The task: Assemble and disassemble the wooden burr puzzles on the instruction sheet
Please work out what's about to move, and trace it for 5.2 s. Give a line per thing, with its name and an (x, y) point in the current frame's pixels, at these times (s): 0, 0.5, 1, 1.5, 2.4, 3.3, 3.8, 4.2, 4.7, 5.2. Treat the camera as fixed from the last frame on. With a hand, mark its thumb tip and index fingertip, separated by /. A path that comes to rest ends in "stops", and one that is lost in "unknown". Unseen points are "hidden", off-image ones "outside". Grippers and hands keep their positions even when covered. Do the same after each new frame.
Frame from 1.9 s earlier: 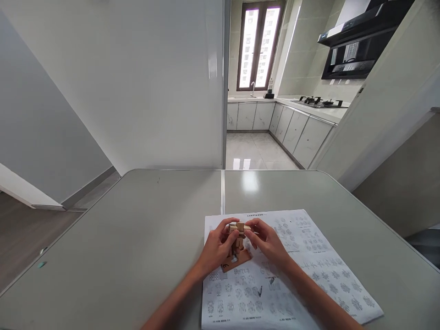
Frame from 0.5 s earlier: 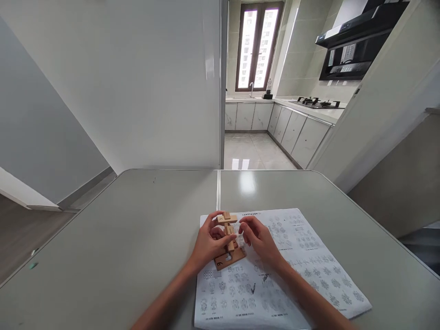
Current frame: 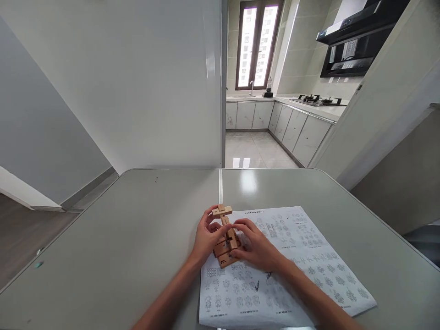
small light wooden burr puzzle: (223, 214) (224, 215) (230, 219) (228, 218) (230, 220) (233, 227) (232, 225) (234, 230) (237, 231) (270, 205)
light notched wooden block: (233, 239) (242, 224) (249, 225) (242, 224) (241, 225) hidden hidden hidden hidden hidden
left hand: (232, 224)/(220, 207) (233, 227)/(220, 206) (238, 233)/(227, 210) (236, 231)/(225, 208) (238, 235)/(228, 212) (242, 244)/(234, 219) (241, 241)/(232, 216) (243, 248)/(235, 220) (244, 248)/(239, 222) (235, 234)/(233, 223)
right hand: (235, 251)/(230, 227) (240, 234)/(239, 215) (246, 229)/(244, 222) (249, 219)/(242, 221) (245, 229)/(240, 222) (245, 231)/(240, 226) (248, 227)/(244, 217) (245, 227)/(246, 240) (245, 229)/(246, 247) (268, 206)/(267, 211)

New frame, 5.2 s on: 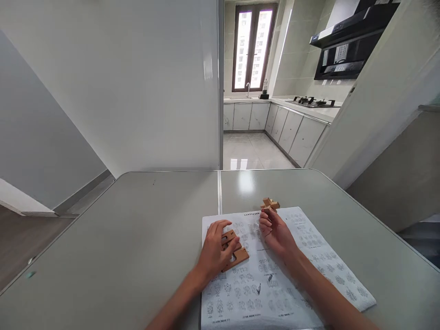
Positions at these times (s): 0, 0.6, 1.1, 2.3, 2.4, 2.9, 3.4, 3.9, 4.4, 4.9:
small light wooden burr puzzle: (269, 206) (284, 210) stops
dark wooden burr puzzle (slotted core): (228, 237) (228, 236) (228, 238) (225, 230) (223, 229) (213, 221) (215, 220) stops
dark notched wooden slat marked 3: (235, 259) (235, 259) (235, 259) (235, 259) (235, 259) (235, 259) (235, 259) (235, 259) (232, 265) (230, 269)
dark notched wooden slat: (235, 247) (235, 247) (235, 247) (235, 247) (235, 247) (235, 247) (224, 251) (227, 244) stops
left hand: (236, 237)/(234, 225) (234, 240)/(231, 229) (231, 237)/(227, 236) (225, 230)/(225, 234) (221, 228)/(223, 232) (213, 220)/(215, 226) (213, 220)/(218, 224) (211, 219)/(215, 219) stops
right hand: (268, 208)/(266, 213) (279, 205)/(279, 209) (279, 208)/(279, 209) (257, 213)/(259, 220) (253, 215)/(254, 221) (234, 243)/(236, 244) (232, 252)/(233, 247) (236, 246)/(235, 240) (234, 273)/(236, 259) (232, 281)/(235, 266)

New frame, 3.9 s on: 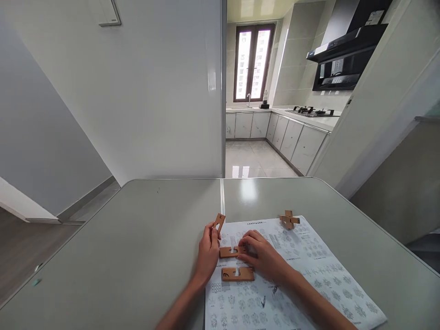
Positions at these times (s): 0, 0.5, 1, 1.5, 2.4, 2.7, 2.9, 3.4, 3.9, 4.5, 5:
dark wooden burr puzzle (slotted core): (218, 225) (220, 226) (218, 225) (222, 228) (232, 231) (236, 231) (236, 233) (224, 225) (237, 233) stops
dark notched wooden slat marked 3: (238, 274) (237, 274) (236, 277) (238, 247) (241, 239) (241, 239) (240, 240) (235, 238) stops
left hand: (216, 227)/(220, 227) (218, 227)/(221, 228) (215, 227)/(219, 226) (219, 231)/(223, 228) (230, 244)/(234, 227) (234, 249)/(241, 233) (234, 247)/(238, 228) (221, 237)/(225, 222) (235, 245)/(240, 229) (235, 247)/(239, 235) (235, 247)/(241, 236)
right hand: (240, 255)/(240, 249) (239, 284)/(241, 268) (237, 292)/(240, 276) (238, 249)/(245, 252) (244, 239)/(240, 243) (243, 239)/(239, 243) (243, 241)/(238, 244) (241, 243)/(240, 255) (241, 243)/(243, 255) stops

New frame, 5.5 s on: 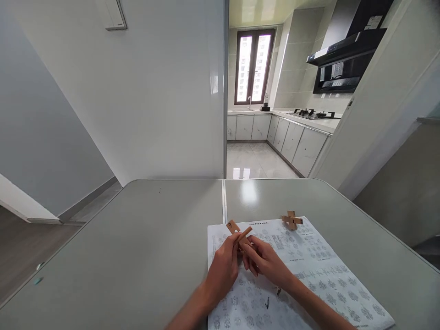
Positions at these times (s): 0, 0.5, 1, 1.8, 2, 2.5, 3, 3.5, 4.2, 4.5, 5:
dark wooden burr puzzle (slotted core): (242, 235) (225, 226) (224, 228) (238, 236) (239, 238) (239, 239) (240, 239) (241, 237) (242, 240) (243, 244) (240, 249)
dark notched wooden slat: (238, 250) (238, 250) (239, 250) (257, 225) (254, 228) (253, 228) (250, 232) (250, 230) hidden hidden hidden
left hand: (238, 247)/(245, 236) (226, 231)/(228, 226) (230, 232)/(227, 225) (245, 249)/(240, 234) (247, 249)/(243, 236) (245, 247)/(244, 238) (245, 249)/(243, 238) (243, 247)/(243, 236) (238, 241)/(241, 237) (239, 243)/(241, 226) (244, 257)/(238, 228)
right hand: (244, 244)/(245, 255) (248, 239)/(248, 247) (243, 253)/(244, 250) (263, 224)/(251, 227) (260, 227)/(246, 222) (258, 232)/(246, 220) (257, 234)/(245, 224) (258, 232)/(244, 228) (252, 240)/(243, 240) (253, 243)/(247, 247) (247, 248)/(245, 252)

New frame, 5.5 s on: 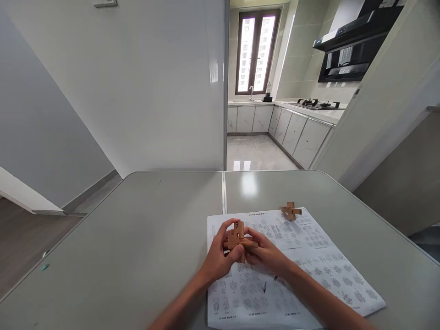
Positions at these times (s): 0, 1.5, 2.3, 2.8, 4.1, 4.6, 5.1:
dark wooden burr puzzle (slotted core): (239, 240) (267, 204) (273, 204) stops
left hand: (243, 246)/(239, 223) (232, 222)/(234, 222) (235, 225)/(237, 226) (236, 226)/(237, 226) (238, 228)/(239, 230) stops
right hand: (242, 241)/(239, 242) (269, 210)/(269, 208) (274, 208)/(276, 205) (270, 207)/(272, 209) (256, 217)/(256, 222) (262, 215)/(262, 215) (279, 204)/(280, 217)

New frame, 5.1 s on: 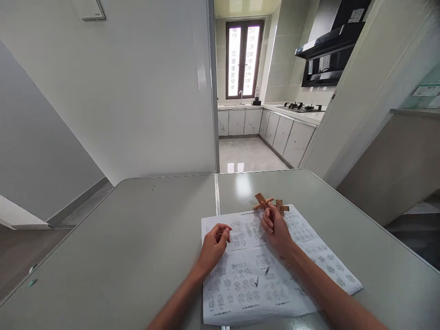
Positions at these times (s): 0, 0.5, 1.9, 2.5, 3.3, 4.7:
small light wooden burr puzzle: (280, 207) (280, 208) (237, 235) (232, 231) (232, 231) (234, 236)
left hand: (230, 228)/(231, 233) (230, 229)/(231, 233) (241, 251)/(234, 227) (235, 240)/(230, 228) (237, 242)/(230, 224) (243, 248)/(236, 228)
right hand: (268, 203)/(270, 216) (275, 199)/(274, 208) (237, 244)/(240, 251) (238, 236)/(239, 240) (240, 234)/(240, 240) (241, 229)/(239, 233)

